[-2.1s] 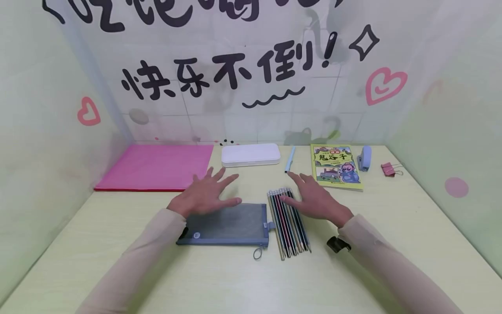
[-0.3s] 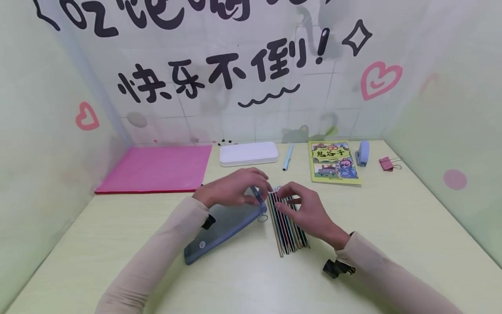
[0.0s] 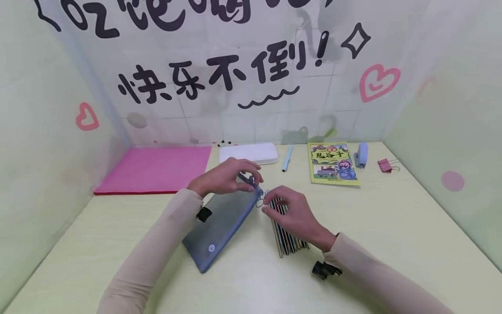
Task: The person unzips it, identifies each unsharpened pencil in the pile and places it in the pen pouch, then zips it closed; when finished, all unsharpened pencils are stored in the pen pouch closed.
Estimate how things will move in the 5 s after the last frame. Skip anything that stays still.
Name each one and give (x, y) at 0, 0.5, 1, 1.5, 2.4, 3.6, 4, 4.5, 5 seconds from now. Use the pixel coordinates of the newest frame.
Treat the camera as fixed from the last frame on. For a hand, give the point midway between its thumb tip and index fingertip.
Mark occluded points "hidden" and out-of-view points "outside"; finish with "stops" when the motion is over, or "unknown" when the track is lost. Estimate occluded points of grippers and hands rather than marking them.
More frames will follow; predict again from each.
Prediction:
blue mesh pen pouch: (222, 222) (223, 224) (222, 226) (220, 221) (223, 211) (225, 213) (232, 215) (232, 211) (230, 223)
left hand: (258, 189) (253, 182) (254, 180) (249, 175) (237, 159) (243, 164) (243, 188) (215, 188) (228, 196)
right hand: (265, 207) (257, 196) (255, 194) (251, 199) (244, 235) (240, 208) (248, 207) (260, 213) (273, 204)

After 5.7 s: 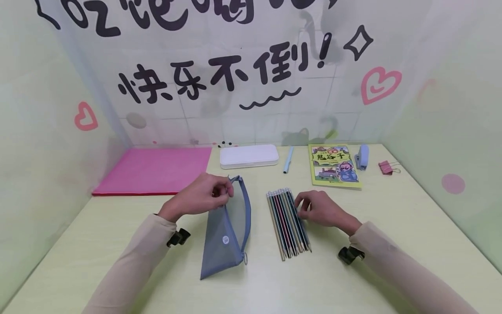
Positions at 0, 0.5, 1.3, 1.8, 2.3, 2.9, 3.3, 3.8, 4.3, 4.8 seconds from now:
blue mesh pen pouch: (226, 229) (223, 228) (222, 229) (222, 228) (223, 227) (230, 226) (237, 219) stops
gold unsharpened pencil: (275, 227) (275, 227) (275, 227) (270, 228) (270, 231) (262, 199) (251, 201) hidden hidden hidden
left hand: (228, 199) (231, 200) (233, 202) (233, 200) (233, 199) (239, 196) (241, 188) (242, 191) stops
right hand: (299, 214) (293, 218) (276, 229) (268, 233) (269, 233) (261, 201) (250, 205) (249, 211) (279, 220) (279, 222)

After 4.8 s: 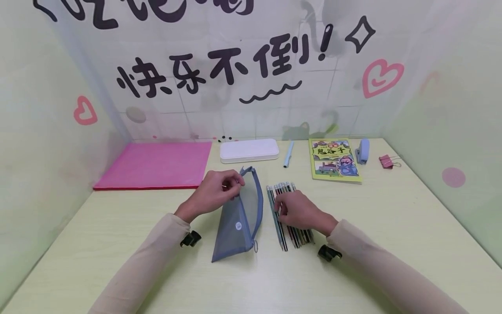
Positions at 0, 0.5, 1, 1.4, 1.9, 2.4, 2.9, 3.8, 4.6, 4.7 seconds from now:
black striped unsharpened pencil: (278, 218) (277, 219) (276, 216) (267, 196) (258, 194) (251, 203) hidden hidden hidden hidden
dark striped unsharpened pencil: hidden hidden hidden hidden hidden hidden hidden (285, 217) (283, 209) (281, 201)
blue sharpened pencil: (275, 219) (270, 229) stops
red striped sharpened pencil: hidden hidden hidden hidden hidden hidden hidden (281, 220) (281, 232) (281, 232)
right hand: (279, 217) (275, 217) (271, 214) (264, 194) (256, 189) (250, 201) (257, 200) (285, 217) (280, 206) (279, 201)

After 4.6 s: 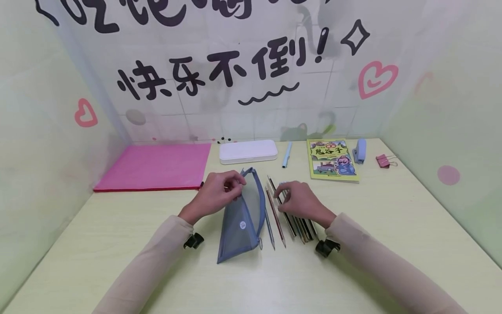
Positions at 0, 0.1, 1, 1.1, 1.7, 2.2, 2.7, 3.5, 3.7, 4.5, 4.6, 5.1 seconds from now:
dark striped unsharpened pencil: (282, 208) (280, 200) (256, 197) (255, 199) hidden hidden hidden hidden hidden hidden hidden hidden
pale gold unsharpened pencil: hidden hidden hidden hidden (297, 219) (297, 219) (295, 214) (287, 207) (277, 193) (256, 206) (255, 207) hidden
right hand: (279, 205) (278, 200) (255, 198) (254, 200) (273, 192) (296, 204) (293, 211) (284, 206) (273, 193) (255, 205) (255, 205) (283, 192)

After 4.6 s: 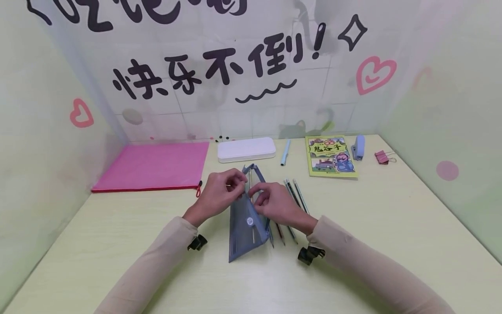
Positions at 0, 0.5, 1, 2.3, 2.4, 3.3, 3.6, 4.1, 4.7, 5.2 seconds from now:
dark green unsharpened pencil: (303, 219) (303, 219) (301, 211) (278, 198) (272, 197) (250, 196) hidden hidden hidden hidden
left hand: (246, 185) (240, 185) (243, 187) (243, 189) (244, 189) (245, 187) (241, 186) (238, 185) (246, 222) (246, 247)
right hand: (253, 204) (281, 191) (299, 206) (278, 192) (271, 191) (251, 202) (261, 202) (262, 243) (262, 235) (256, 236)

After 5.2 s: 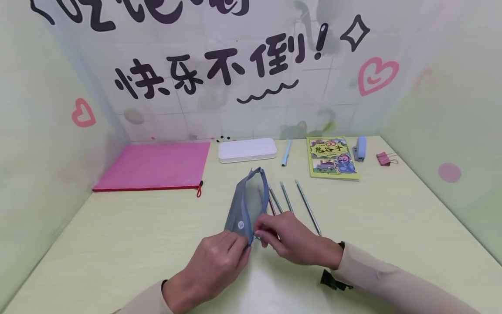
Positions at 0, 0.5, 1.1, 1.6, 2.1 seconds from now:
blue mesh pen pouch: (247, 208) (241, 217) (241, 219) (234, 218) (226, 216)
left hand: (247, 247) (240, 264) (234, 266) (199, 239) (194, 232)
right hand: (256, 237) (260, 195) (272, 175) (274, 180) (275, 191)

